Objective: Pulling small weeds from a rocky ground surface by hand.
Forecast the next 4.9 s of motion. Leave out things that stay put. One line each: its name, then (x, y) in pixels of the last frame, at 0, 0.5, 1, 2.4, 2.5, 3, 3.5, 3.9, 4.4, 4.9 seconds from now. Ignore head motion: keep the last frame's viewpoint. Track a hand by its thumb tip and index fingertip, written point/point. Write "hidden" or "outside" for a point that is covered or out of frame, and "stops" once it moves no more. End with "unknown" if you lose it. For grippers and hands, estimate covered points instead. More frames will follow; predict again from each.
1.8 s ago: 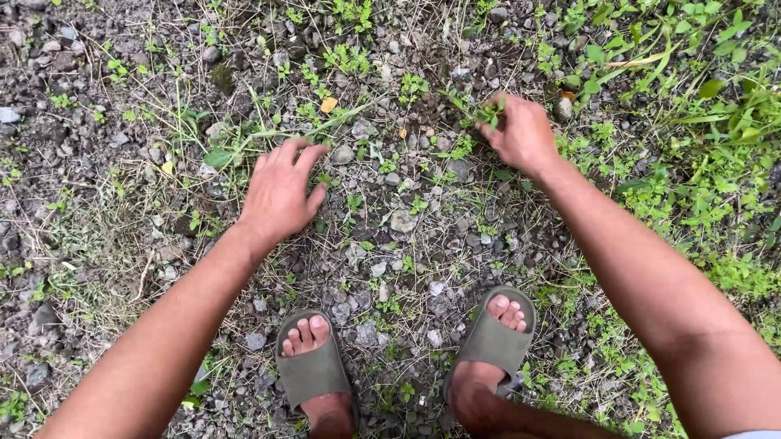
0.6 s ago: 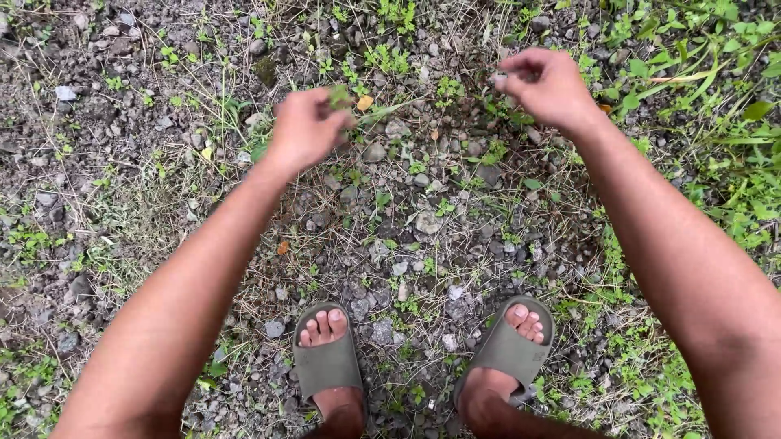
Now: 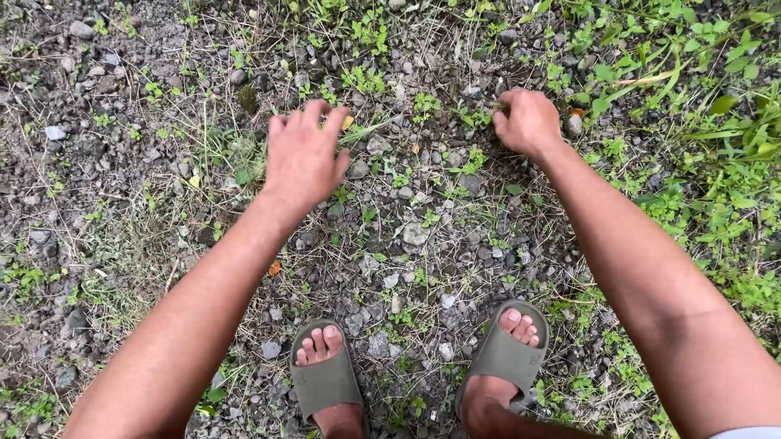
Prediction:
small green weed tuft: (472, 161) (472, 161) (475, 164) (459, 95) (415, 144) hidden hidden hidden hidden hidden
left hand: (338, 153)/(342, 116) (363, 197)/(373, 174) (352, 196)/(360, 168) (370, 191)/(371, 150) (384, 167)/(368, 128) (275, 176)/(282, 168) (358, 108)/(351, 94) (360, 93)/(363, 91) (342, 89)/(341, 89) (275, 162)/(269, 133)
right hand: (497, 117)/(497, 116) (474, 125)/(495, 128) (478, 161)/(484, 165) (462, 115)/(458, 130) (425, 154)/(421, 164) (431, 114)/(437, 103) (427, 93)/(431, 96) (442, 106)/(441, 110) (345, 212)/(336, 198) (604, 115)/(602, 108)

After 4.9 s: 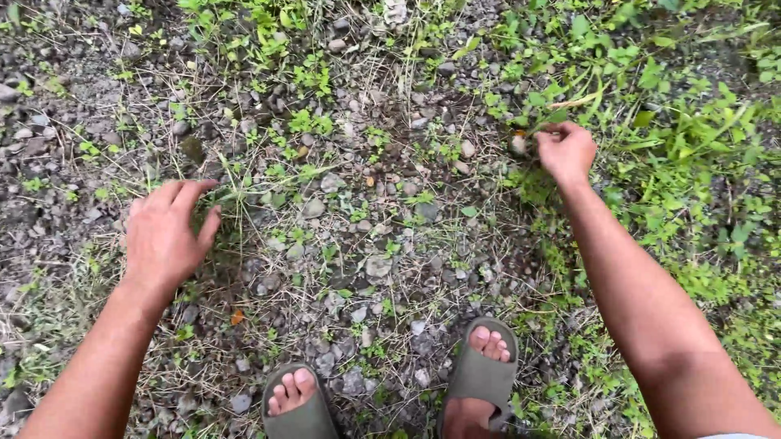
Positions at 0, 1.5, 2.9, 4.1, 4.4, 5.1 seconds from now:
left hand: (222, 213)/(214, 185) (353, 183)/(366, 159) (403, 185)/(411, 148) (164, 202)/(139, 177) (270, 181)/(255, 147) (305, 190)/(297, 159)
right hand: (540, 138)/(537, 131) (567, 110)/(549, 114) outside/(555, 13) (532, 145)/(535, 138) (517, 115)/(523, 104) (518, 118)/(515, 111)

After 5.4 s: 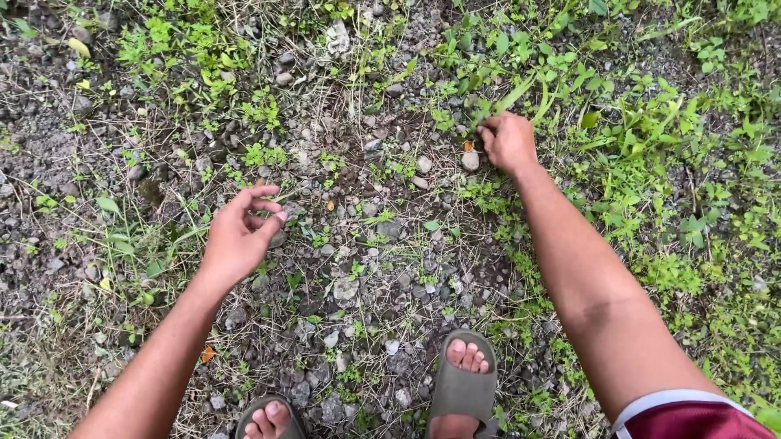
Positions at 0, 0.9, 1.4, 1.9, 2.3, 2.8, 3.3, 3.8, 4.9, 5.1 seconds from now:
leafy green weed: hidden hidden hidden hidden hidden (451, 45) (452, 43) (462, 37) (408, 50) (303, 175)
left hand: (282, 221)/(277, 191) (207, 229)/(206, 220) (215, 244)/(186, 211) (314, 211)/(302, 184) (303, 220)/(298, 206) (179, 219)/(126, 200) (199, 233)/(155, 206) (195, 245)/(158, 215) (217, 230)/(192, 197) (223, 225)/(203, 207)
right hand: (482, 131)/(478, 128) (436, 124)/(434, 116) (439, 110)/(435, 113) (377, 156)/(377, 163) (330, 204)/(318, 186) (447, 62)/(463, 50) (460, 53)/(456, 54) (482, 51)/(477, 57) (419, 28)/(418, 40) (309, 157)/(306, 165)

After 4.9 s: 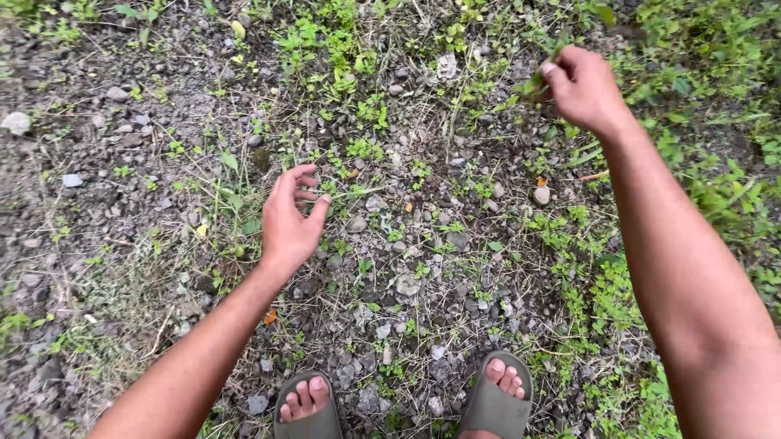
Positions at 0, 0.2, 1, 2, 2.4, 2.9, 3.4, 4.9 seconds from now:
leafy green weed: (532, 85) (418, 169) hidden hidden hidden hidden hidden hidden
small leafy weed sprig: (366, 150) (366, 150) (366, 150) (366, 150) (358, 144) (299, 167) hidden hidden
left hand: (327, 200)/(314, 167) (335, 197)/(319, 178) (290, 208)/(271, 169) (313, 212)/(302, 174) (285, 223)/(273, 187) (303, 194)/(291, 179) (263, 222)/(248, 199) (530, 250)/(539, 232)
right hand: (547, 69)/(542, 79) (428, 155)/(420, 162) (392, 164)/(391, 153) (373, 151)/(374, 139) (365, 148)/(367, 149) (313, 179)/(304, 173) (461, 207)/(453, 196) (542, 228)/(543, 220)

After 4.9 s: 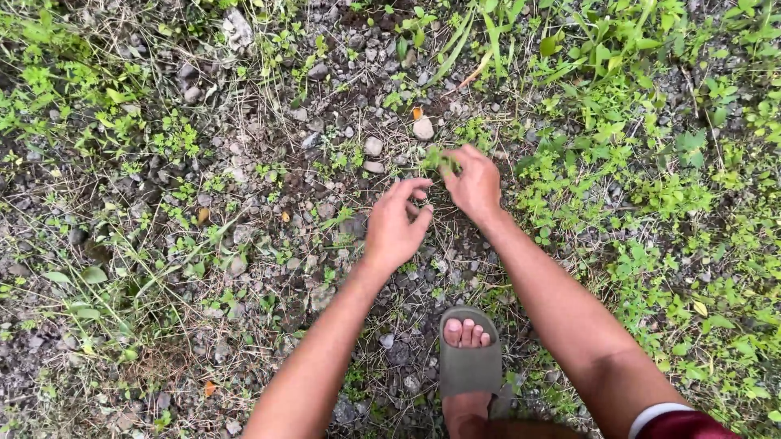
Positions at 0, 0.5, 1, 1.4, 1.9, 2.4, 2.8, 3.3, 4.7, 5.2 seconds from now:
small green weed sprig: (434, 159) (445, 156) (429, 154) (335, 188) hidden hidden hidden hidden hidden hidden
left hand: (425, 211)/(427, 186) (423, 237)/(422, 218) (416, 212)/(403, 189) (336, 196)/(336, 187) (232, 226)/(196, 192) (345, 223)/(352, 213) (343, 215)/(351, 211) (354, 202)/(356, 190) (385, 238)/(379, 208) (232, 219)/(235, 209)
right hand: (444, 166)/(442, 156) (445, 162)/(443, 159) (438, 153)/(436, 153) (433, 178)/(431, 160) (473, 130)/(473, 127) (443, 154)/(440, 154) (398, 189)/(394, 187) (393, 200)/(387, 202) (474, 160)/(469, 162) (459, 180)/(453, 161)

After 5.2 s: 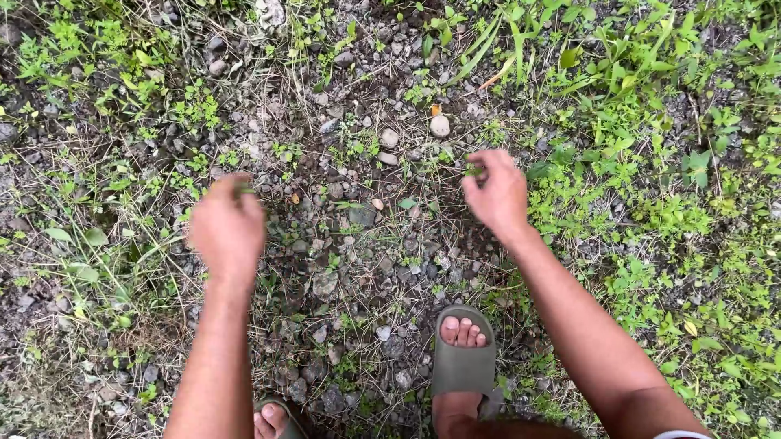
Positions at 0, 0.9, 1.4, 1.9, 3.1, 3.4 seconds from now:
small green weed sprig: hidden (474, 166) (250, 167) hidden hidden hidden
left hand: (246, 194)/(249, 185) (412, 228)/(414, 202) (251, 190)/(252, 172) (324, 211)/(315, 178) (231, 199)/(200, 172) (292, 197)/(266, 164)
right hand: (471, 181)/(467, 162) (469, 177)/(465, 178) (454, 168)/(452, 158) (451, 164)/(449, 161) (504, 218)/(501, 208) (536, 198)/(542, 184)

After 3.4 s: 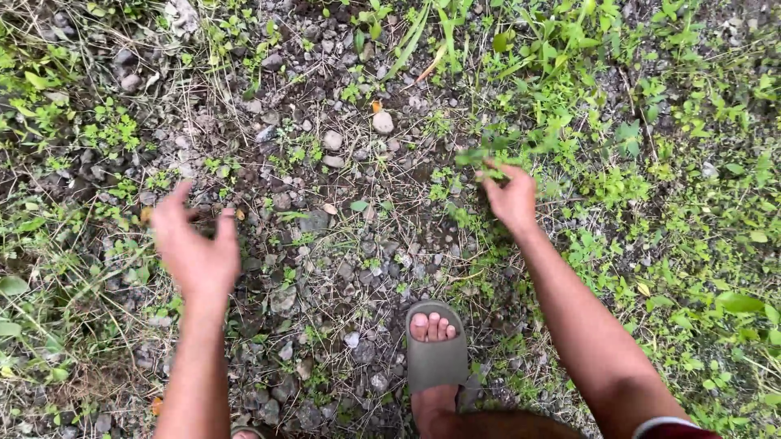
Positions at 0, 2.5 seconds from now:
left hand: (228, 213)/(193, 182) (244, 224)/(253, 163)

